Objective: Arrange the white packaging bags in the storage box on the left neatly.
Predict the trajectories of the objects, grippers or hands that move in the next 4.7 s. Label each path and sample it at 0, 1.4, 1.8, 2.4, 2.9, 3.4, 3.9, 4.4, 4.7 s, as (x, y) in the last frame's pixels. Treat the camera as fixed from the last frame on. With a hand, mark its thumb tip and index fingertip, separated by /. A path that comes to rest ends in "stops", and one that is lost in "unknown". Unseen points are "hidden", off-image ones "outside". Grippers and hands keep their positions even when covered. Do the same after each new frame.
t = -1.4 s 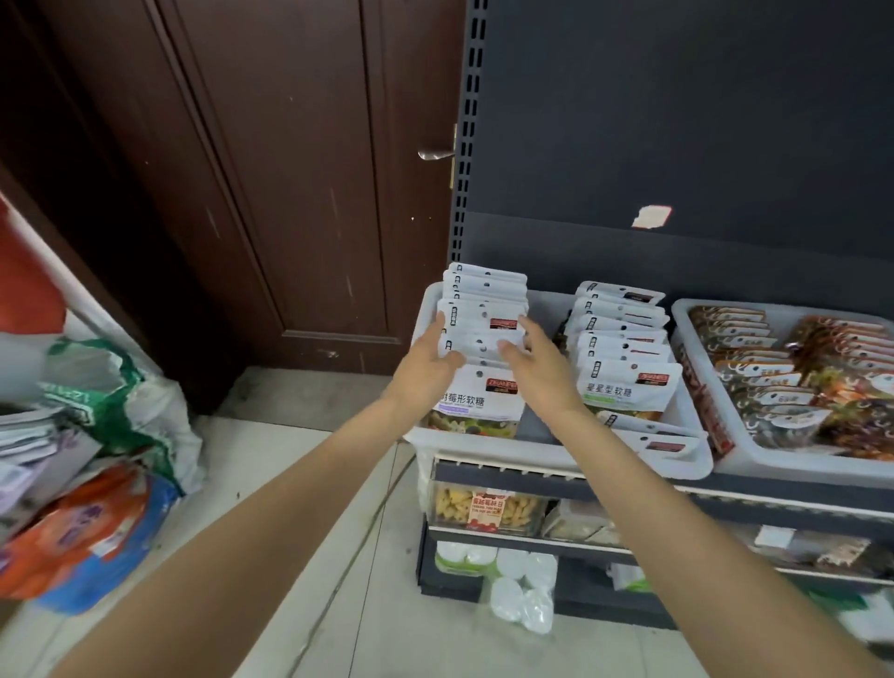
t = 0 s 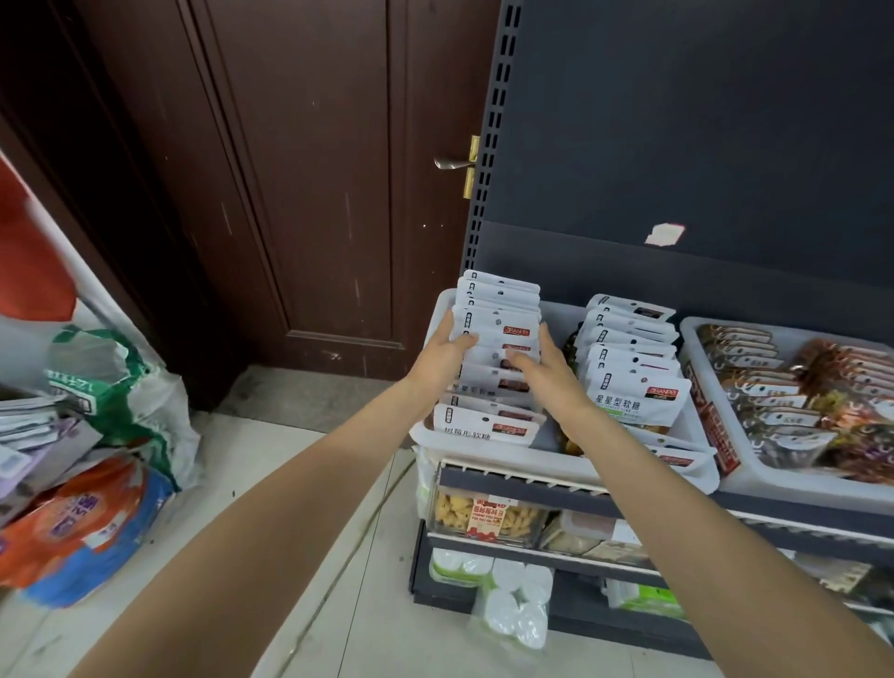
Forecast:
row of white candy bags: (496, 356) (482, 355) (475, 350) stops
row of white candy bags: (636, 379) (617, 370) (633, 378) (657, 392) (660, 393) (660, 393) (635, 387) stops
left hand: (476, 338)/(457, 308) (535, 335)/(532, 302) (624, 361)/(617, 340) (616, 390)/(604, 353) (649, 396)/(608, 361) (627, 342)/(589, 334) (610, 296)/(599, 318) (614, 291)/(596, 278) (628, 298)/(612, 283)
right hand: (507, 350)/(515, 320) (583, 336)/(585, 308) (648, 368)/(644, 342) (690, 414)/(696, 368) (660, 440)/(677, 377) (677, 389)/(685, 347) (667, 329)/(684, 321) (652, 325)/(671, 300) (646, 323)/(658, 304)

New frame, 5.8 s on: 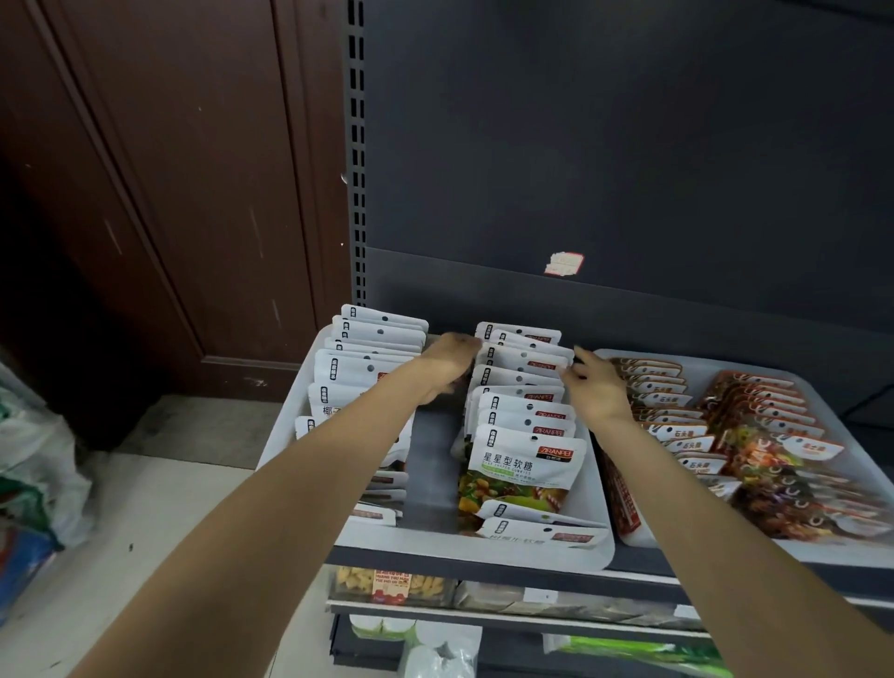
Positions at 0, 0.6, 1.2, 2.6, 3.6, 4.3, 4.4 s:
left hand: (479, 345)/(491, 359) (492, 394)/(473, 365) (502, 418)/(469, 377) (545, 438)/(504, 362) (485, 363)/(498, 317) (493, 340)/(465, 319) (499, 341)/(480, 329)
right hand: (561, 365)/(561, 349) (547, 402)/(551, 369) (524, 449)/(534, 384) (529, 410)/(545, 367) (561, 358)/(561, 352) (541, 371)/(553, 338) (548, 375)/(557, 343)

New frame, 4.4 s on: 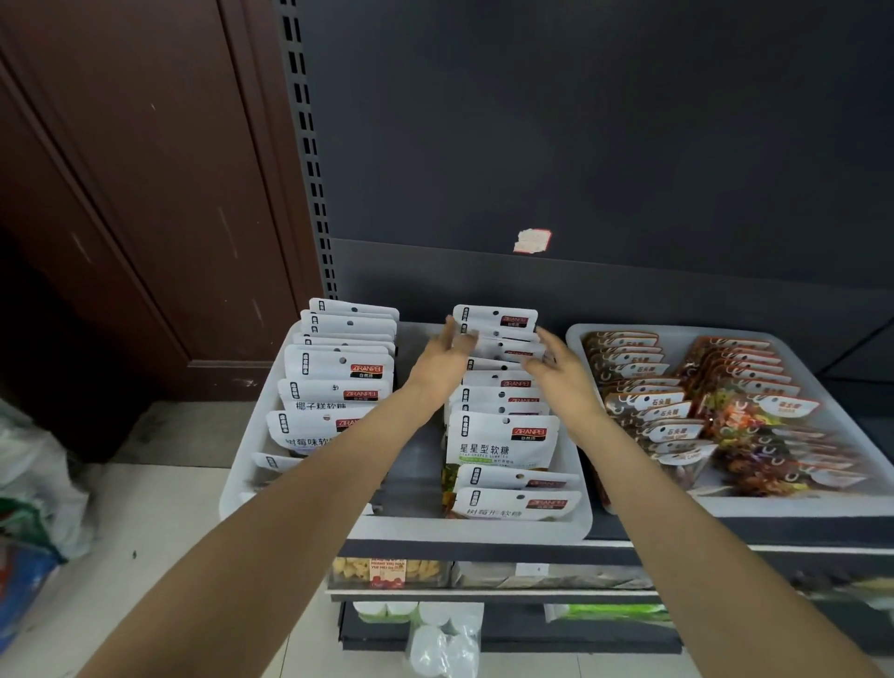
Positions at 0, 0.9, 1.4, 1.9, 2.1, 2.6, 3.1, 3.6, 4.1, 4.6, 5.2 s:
row of white candy bags: (501, 415) (500, 420) (501, 415) (500, 416) (503, 415) (509, 414) (512, 419) (507, 428) (511, 433) (505, 419) (502, 416)
left hand: (471, 328)/(453, 317) (452, 318)/(451, 328) (473, 310)/(465, 322) (463, 338)/(473, 342) (479, 337)/(477, 329) (480, 361)/(493, 361) (471, 380)/(505, 387) (482, 414)/(458, 388) (491, 425)/(460, 393) (467, 311)/(462, 329) (471, 317)/(457, 302)
right hand: (523, 358)/(532, 326) (526, 352)/(553, 324) (518, 344)/(535, 311) (519, 369)/(529, 333) (514, 380)/(537, 334) (544, 401)/(548, 364) (538, 405)/(540, 379) (541, 449)/(554, 409) (534, 436)/(535, 401) (537, 347)/(561, 334) (518, 341)/(538, 313)

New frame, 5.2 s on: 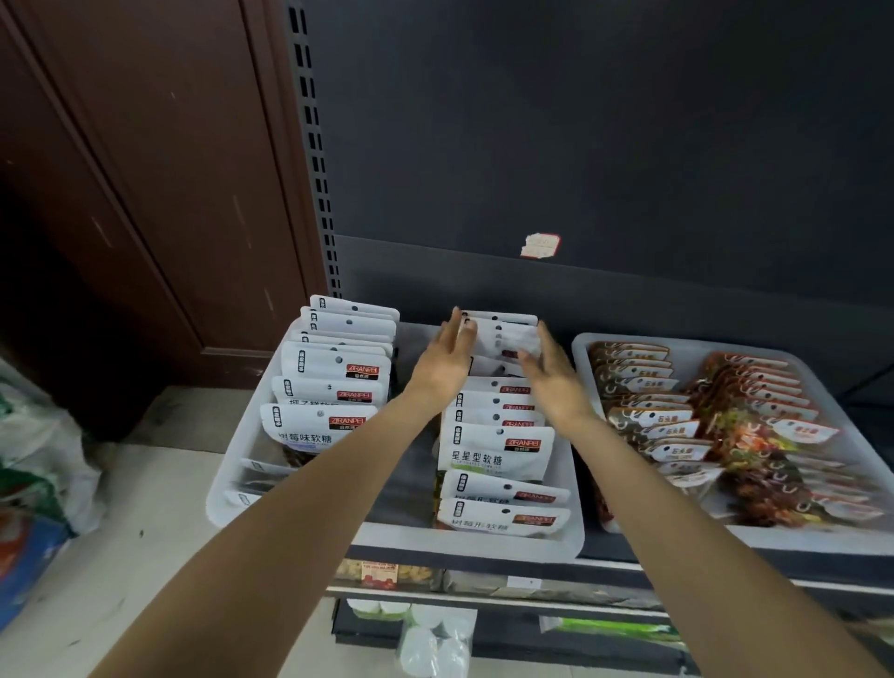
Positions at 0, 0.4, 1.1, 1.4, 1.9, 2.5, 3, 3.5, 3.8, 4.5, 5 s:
left hand: (471, 320)/(458, 304) (465, 367)/(469, 368) (453, 386)/(462, 385) (449, 385)/(461, 383) (446, 386)/(466, 382) (454, 367)/(454, 374) (441, 354)/(449, 353) (452, 366)/(452, 347) (458, 359)/(459, 349) (459, 369)/(478, 364) (459, 374)/(474, 387)
right hand: (519, 347)/(541, 318) (537, 365)/(530, 352) (526, 372)/(518, 371) (514, 377)/(514, 361) (524, 387)/(521, 383) (520, 369)/(512, 359) (514, 369)/(515, 359) (519, 371)/(522, 353) (527, 360)/(532, 362) (538, 371)/(527, 363) (518, 397)/(503, 394)

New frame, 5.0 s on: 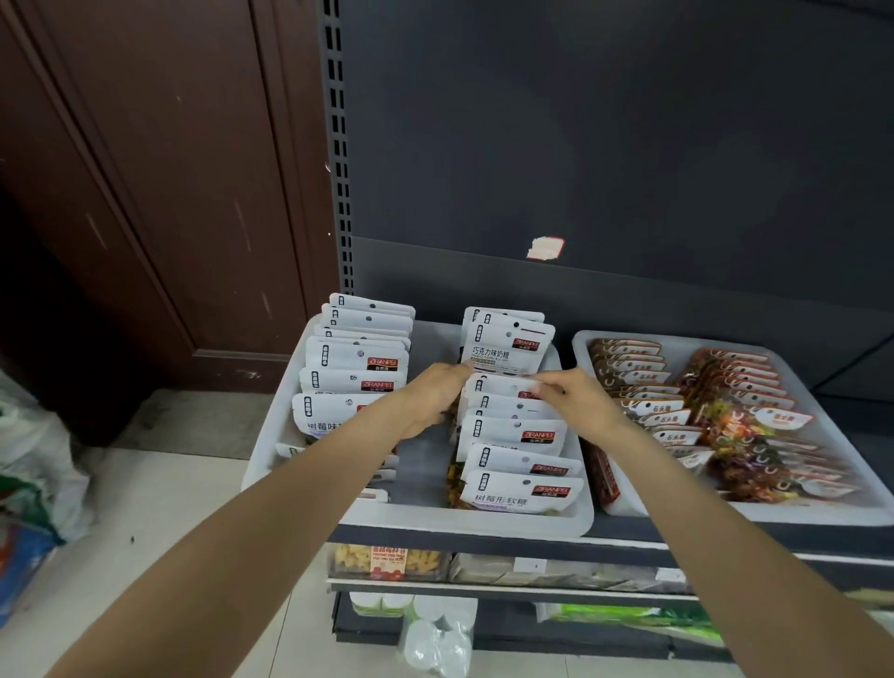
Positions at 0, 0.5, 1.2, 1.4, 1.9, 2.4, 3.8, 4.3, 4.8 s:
row of white candy bags: (511, 411) (510, 410) (511, 411) (510, 404) (508, 408) (511, 429) (508, 410) stops
left hand: (474, 363)/(487, 375) (473, 362)/(487, 374) (474, 355)/(472, 354) (479, 364)/(463, 348) (481, 301)/(485, 327) (465, 334)/(476, 348) (479, 315)/(472, 322) (483, 340)/(509, 359) (481, 366)/(489, 360)
right hand: (529, 384)/(514, 382) (534, 393)/(519, 378) (540, 361)/(534, 348) (545, 366)/(542, 343) (537, 326)/(550, 317) (543, 352)/(525, 356) (537, 333)/(552, 322) (537, 367)/(551, 340) (544, 394)/(544, 367)

